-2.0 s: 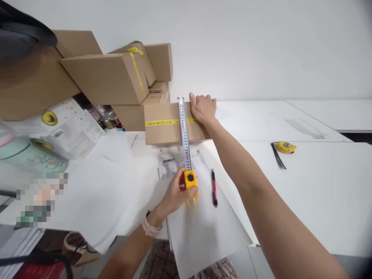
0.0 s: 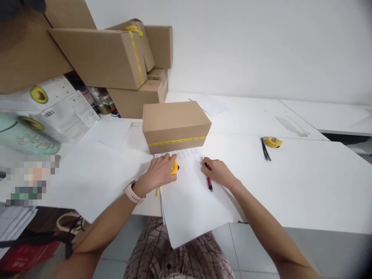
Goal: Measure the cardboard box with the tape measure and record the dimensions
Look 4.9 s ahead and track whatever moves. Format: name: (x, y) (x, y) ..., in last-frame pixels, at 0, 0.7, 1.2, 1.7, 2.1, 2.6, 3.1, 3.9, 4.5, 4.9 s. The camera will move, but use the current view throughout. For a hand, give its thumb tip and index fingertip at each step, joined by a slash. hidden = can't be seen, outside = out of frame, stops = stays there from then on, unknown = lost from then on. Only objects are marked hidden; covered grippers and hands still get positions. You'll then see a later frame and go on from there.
red and black pen: (208, 177) (207, 152) (209, 149) (208, 149) (207, 149) (208, 148) stops
left hand: (171, 172)/(175, 161) (203, 183)/(201, 165) stops
right hand: (206, 168)/(202, 166) (194, 147)/(194, 150) (195, 147)/(198, 150) (194, 150)/(200, 154) (194, 149)/(199, 154) (195, 149)/(200, 153) (196, 150)/(200, 153) stops

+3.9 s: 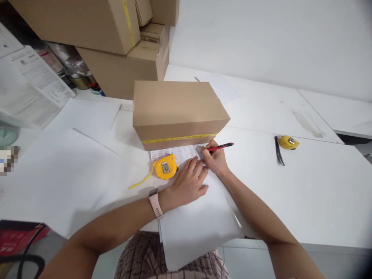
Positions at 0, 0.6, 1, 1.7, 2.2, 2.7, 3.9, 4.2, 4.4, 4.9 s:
yellow tape measure with yellow strap: (166, 167) (166, 167) (166, 167) (166, 167) (166, 167) (168, 166) (93, 98) (90, 99) (89, 100) (95, 102)
red and black pen: (218, 147) (218, 147) (219, 146) (219, 146) (223, 163) (212, 167) stops
left hand: (207, 186)/(207, 168) (207, 186)/(207, 168) (207, 186)/(206, 168) (207, 186)/(207, 169) (206, 186)/(205, 169) (172, 175)/(170, 158) (81, 74)/(98, 84) (83, 79)/(98, 92) (85, 79)/(99, 92) (96, 82)/(106, 97)
right hand: (203, 149)/(208, 153) (203, 149)/(209, 153) (204, 149)/(209, 153) (204, 149)/(209, 152) (220, 159)/(213, 151) (228, 157)/(222, 146) (243, 72)/(251, 74) (217, 88)/(221, 87) (212, 90)/(213, 92) (206, 94)/(210, 107)

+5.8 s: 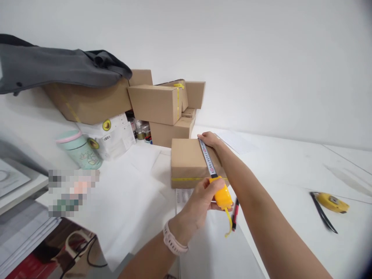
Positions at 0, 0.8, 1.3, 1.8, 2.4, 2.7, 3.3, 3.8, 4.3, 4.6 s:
cardboard box with yellow tape: (195, 163) (202, 161) (202, 159) (199, 159) (199, 159) (198, 158) (199, 157) (194, 172) (194, 159) (194, 159)
yellow tape measure with yellow strap: (221, 195) (174, 183) (171, 168) (214, 253) (211, 252) (211, 250) (211, 246) (199, 271) (200, 273) (199, 275)
left hand: (228, 179)/(222, 184) (179, 184)/(175, 175) (182, 169)/(172, 155) (227, 261)/(221, 233) (223, 261)/(217, 231) (221, 258)/(215, 230) (217, 248)/(213, 221) outside/(204, 250) outside/(207, 250) outside/(207, 250)
right hand: (204, 136)/(205, 142) (242, 151)/(230, 150) (228, 140)/(226, 145) (227, 142)/(217, 132) (227, 147)/(210, 138) (221, 146)/(209, 138) (214, 142)/(209, 145) (210, 162)/(215, 150) (233, 158)/(218, 153) (245, 158)/(230, 159)

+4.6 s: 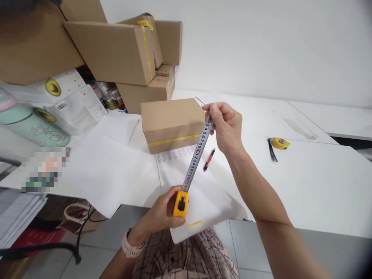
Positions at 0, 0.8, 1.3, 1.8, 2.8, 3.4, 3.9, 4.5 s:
yellow tape measure with yellow strap: (181, 205) (168, 171) (162, 168) stops
red and black pen: (209, 160) (209, 162) (229, 148) (224, 156) (220, 152) stops
left hand: (186, 222)/(187, 189) (165, 174)/(170, 165) (211, 183)/(207, 161) (211, 191)/(209, 167) (212, 187)/(210, 168) unknown
right hand: (214, 103)/(203, 110) (211, 156)/(208, 153) (221, 145)/(224, 145) (206, 149)/(207, 155) stops

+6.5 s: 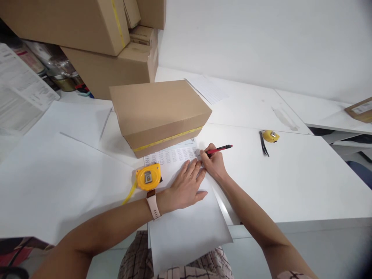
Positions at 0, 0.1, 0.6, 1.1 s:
yellow tape measure with yellow strap: (149, 177) (149, 177) (149, 177) (140, 175)
red and black pen: (216, 150) (216, 150) (223, 154) (200, 160)
left hand: (208, 192)/(204, 169) (208, 192)/(204, 169) (207, 192)/(204, 169) (174, 185)/(173, 170)
right hand: (201, 151)/(206, 155) (201, 151)/(206, 156) (207, 148)/(208, 152) (213, 155)/(203, 143)

